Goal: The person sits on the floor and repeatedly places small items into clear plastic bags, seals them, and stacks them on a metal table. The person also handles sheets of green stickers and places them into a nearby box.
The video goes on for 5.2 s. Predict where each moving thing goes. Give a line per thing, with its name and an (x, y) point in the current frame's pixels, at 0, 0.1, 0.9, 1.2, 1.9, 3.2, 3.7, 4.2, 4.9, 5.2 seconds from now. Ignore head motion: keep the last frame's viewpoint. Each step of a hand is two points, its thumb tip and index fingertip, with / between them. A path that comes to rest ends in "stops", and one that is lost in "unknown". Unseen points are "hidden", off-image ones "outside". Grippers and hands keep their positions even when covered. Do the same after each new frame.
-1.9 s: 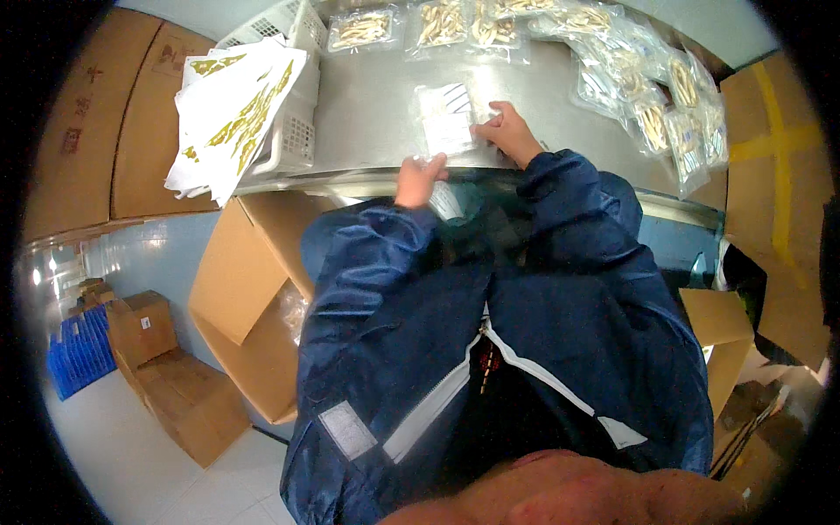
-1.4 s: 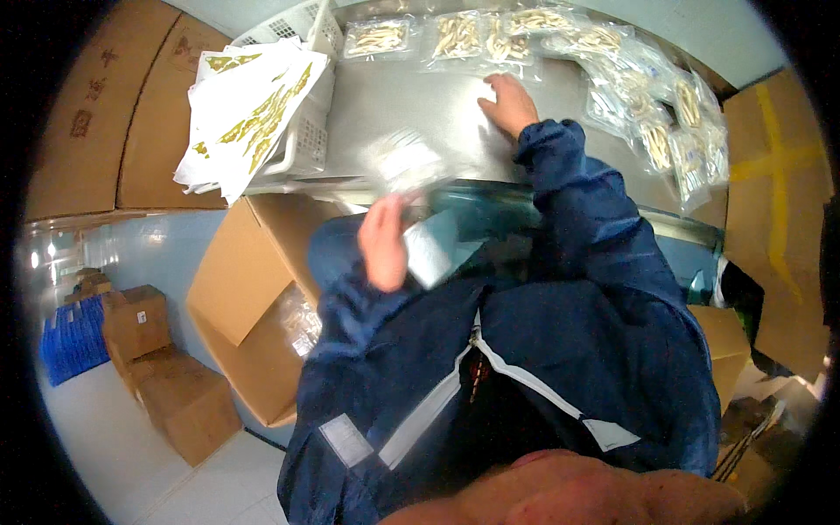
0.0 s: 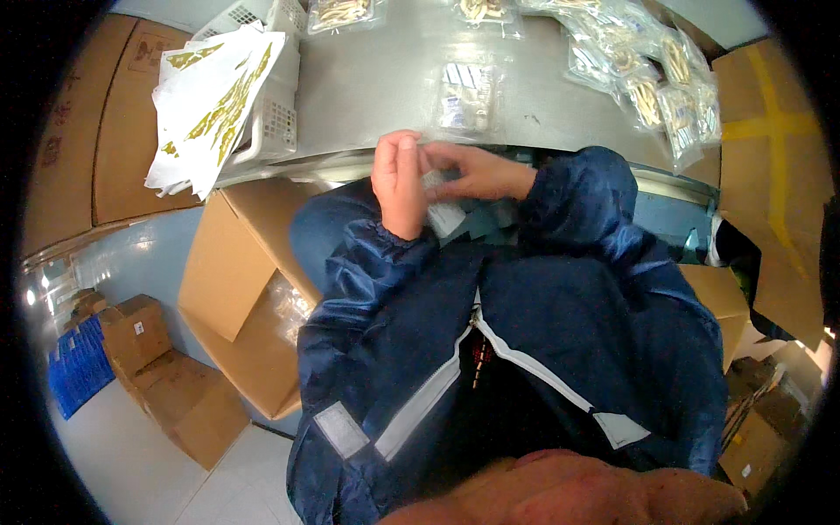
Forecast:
clear bag of dried fish: (482, 9) (482, 9) (482, 9) (482, 9) (482, 9) (435, 71) (413, 99) (419, 104) stops
strip of labels on blue backing: (444, 210) (448, 200) (429, 188) (431, 200) (443, 149) (410, 212) (410, 202) (425, 225) (440, 210) (434, 215)
white printed label: hidden (445, 190) (523, 110) (455, 151) (459, 109) hidden hidden hidden hidden hidden
left hand: (404, 143)/(417, 141) (414, 149)/(424, 148) (410, 165)/(414, 154) (437, 141)/(441, 154) (447, 104)/(425, 112) (389, 181)/(358, 162) (411, 123)/(398, 124) (403, 168)/(403, 162) (412, 172)/(422, 173) (406, 163)/(408, 162)
right hand: (433, 180)/(418, 147) (445, 179)/(431, 143) (526, 108)/(531, 114) (455, 164)/(466, 136) (470, 110)/(488, 109) (472, 79)/(461, 65) (444, 101)/(452, 79) (424, 202)/(409, 176) (448, 165)/(450, 163) (426, 191)/(435, 184)

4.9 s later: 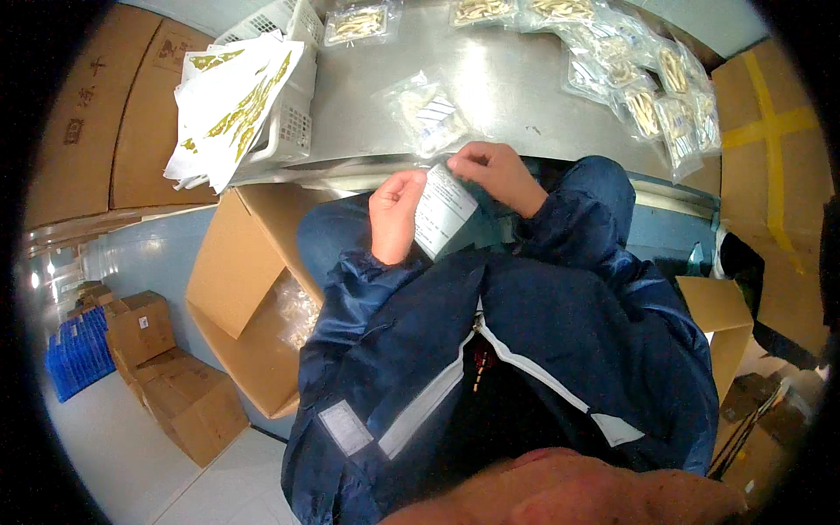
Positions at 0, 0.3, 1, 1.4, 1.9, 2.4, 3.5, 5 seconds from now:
clear bag of dried fish: (428, 113) (428, 113) (428, 113) (422, 108) (421, 113) (304, 229) hidden hidden
clear bag of dried fish: (360, 24) (360, 24) (360, 24) (360, 24) (360, 24) (360, 24) (344, 22) (499, 103)
strip of labels on blue backing: (444, 213) (438, 216) (425, 211) (430, 175) (437, 174) (397, 253) (370, 243) (459, 210)
white printed label: (448, 194) (435, 198) (425, 159) (432, 116) (434, 127) (327, 232) hidden hidden
left hand: (419, 176)/(428, 177) (413, 166)/(416, 166) (408, 157)/(426, 170) (417, 125)/(418, 136) (418, 140)/(394, 148) (332, 262)/(342, 265) (309, 265)/(311, 260) (445, 188)/(448, 194)
right hand: (452, 170)/(455, 169) (430, 192)/(439, 187) (436, 170)/(441, 152) (445, 112)/(452, 118) (458, 113)/(474, 89) (338, 138)/(345, 153) (383, 18)/(369, 5) (466, 164)/(459, 128)

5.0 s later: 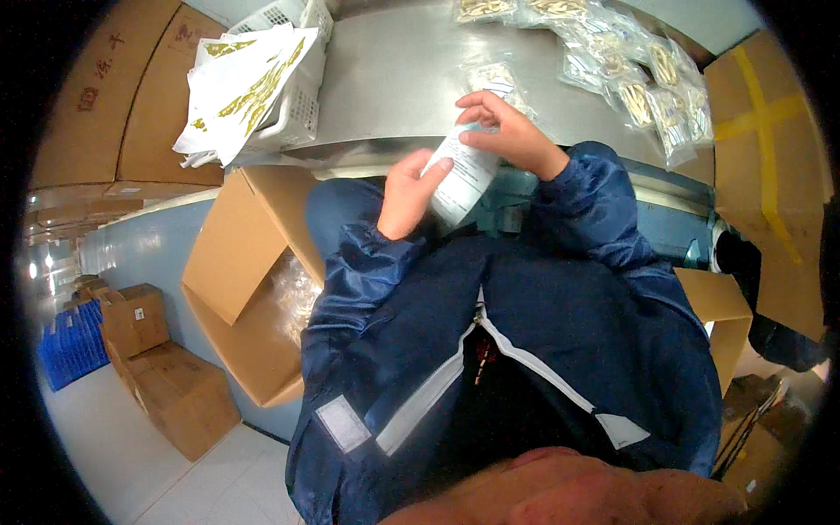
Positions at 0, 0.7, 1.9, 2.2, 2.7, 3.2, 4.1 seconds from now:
clear bag of dried fish: (493, 87) (493, 87) (490, 91) (389, 121) hidden hidden hidden
clear bag of dried fish: (484, 8) (484, 8) (484, 8) (484, 8) (478, 5) (475, 93) (457, 82)
strip of labels on blue backing: (459, 181) (454, 187) (478, 155) (456, 203) (410, 224) (462, 172) (467, 153)
white printed label: (470, 155) (537, 110) (491, 105) (402, 126) hidden hidden hidden
left hand: (446, 160)/(449, 168) (461, 144)/(470, 142) (474, 116)/(460, 126) (425, 166)/(430, 167) (346, 215)/(351, 215) (462, 126)/(446, 115) (446, 138)/(447, 149)
right hand: (466, 136)/(460, 104) (545, 106)/(548, 106) (508, 100)/(526, 93) (444, 104)/(431, 90) (502, 13)/(494, 4) (478, 70)/(475, 71) (477, 114)/(482, 92)

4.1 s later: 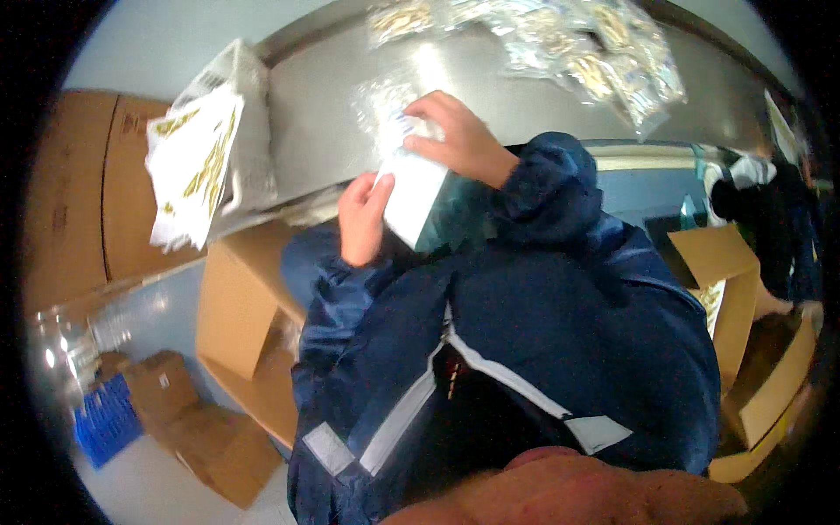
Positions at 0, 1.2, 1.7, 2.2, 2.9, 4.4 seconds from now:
clear bag of dried fish: (391, 113) (391, 113) (391, 116) (391, 113) (222, 356) hidden
strip of labels on blue backing: (412, 190) (391, 229) (392, 183) (388, 189) (351, 292) (232, 350)
white printed label: (419, 147) hidden (399, 132) (393, 130) hidden hidden
white sheet of green-gold stickers: (196, 168) (196, 168) (196, 168) (196, 168) (196, 168) (115, 343)
white sheet of green-gold stickers: (781, 127) (781, 127) (781, 127) (781, 127) (728, 263) outside
left hand: (388, 180)/(393, 189) (372, 171)/(390, 185) (378, 133)/(381, 142) (374, 140)/(350, 139) (282, 309)/(258, 297) (170, 411)/(162, 413)
right hand: (411, 148)/(411, 122) (402, 182)/(406, 175) (411, 120)/(420, 128) (408, 130)/(427, 107) (682, 239)/(670, 231) outside

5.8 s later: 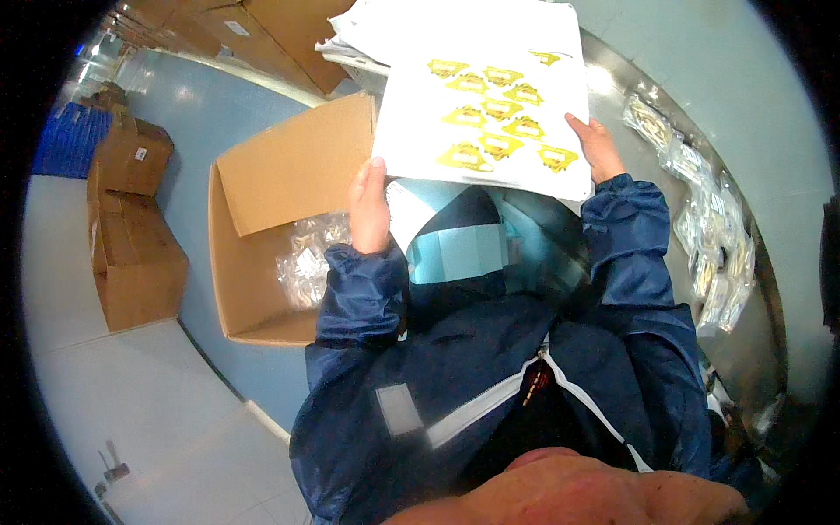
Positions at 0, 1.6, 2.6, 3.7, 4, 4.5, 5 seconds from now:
clear bag of dried fish: (648, 122) (648, 122) (611, 211) (636, 184) stops
strip of labels on blue backing: (427, 223) (576, 238) (564, 236) (559, 227) (576, 247) (567, 256) (592, 239)
white printed label: hidden hidden hidden (571, 214) (588, 232) (667, 232) (630, 208)
white sheet of green-gold stickers: (486, 102) (463, 56) stops
left hand: (377, 162)/(393, 157) (581, 214)/(582, 217) (570, 209)/(564, 213) (557, 212)/(554, 211) (575, 219)/(576, 225) (578, 232)/(585, 233) (622, 201)/(614, 210)
right hand: (569, 116)/(562, 121) (602, 222)/(602, 209) (643, 233)/(641, 231) (593, 166)/(595, 155) (584, 233)/(587, 223) (659, 225)/(664, 225) (644, 206)/(639, 215)

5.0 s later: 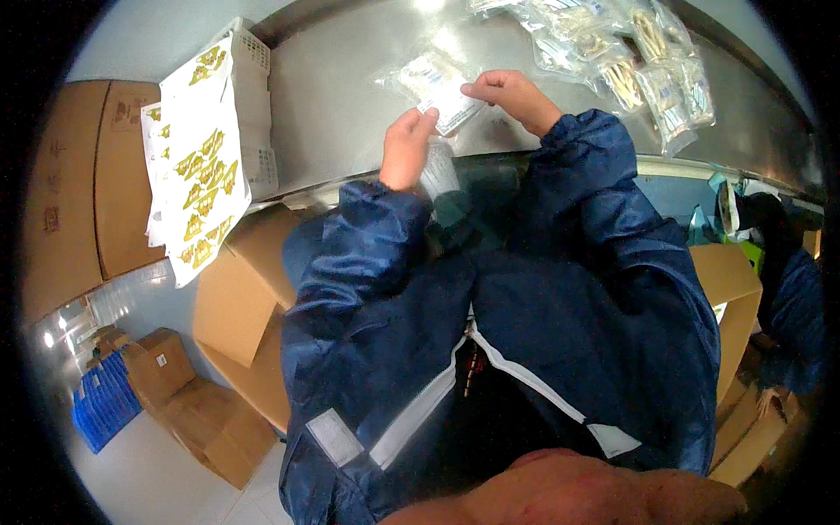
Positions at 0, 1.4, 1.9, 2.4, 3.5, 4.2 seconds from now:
clear bag of dried fish: (434, 87) (435, 102) (244, 324) hidden hidden hidden
clear bag of dried fish: hidden (554, 50) (552, 40) (550, 29) (423, 100) (423, 107)
strip of labels on blue backing: (441, 177) (425, 176) (372, 284) (418, 254) (404, 210) (420, 226)
white printed label: (454, 106) (440, 108) (241, 327) hidden hidden hidden
left hand: (435, 112)/(442, 124) (415, 113)/(401, 122) (283, 326)/(287, 303) (363, 249)/(363, 236) (376, 148)/(388, 158) (393, 176)/(404, 178)
right hand: (465, 90)/(475, 101) (450, 87)/(464, 76) (501, 35)/(525, 6) (549, 57)/(550, 56) (408, 135)/(409, 94) (413, 195)/(418, 180)

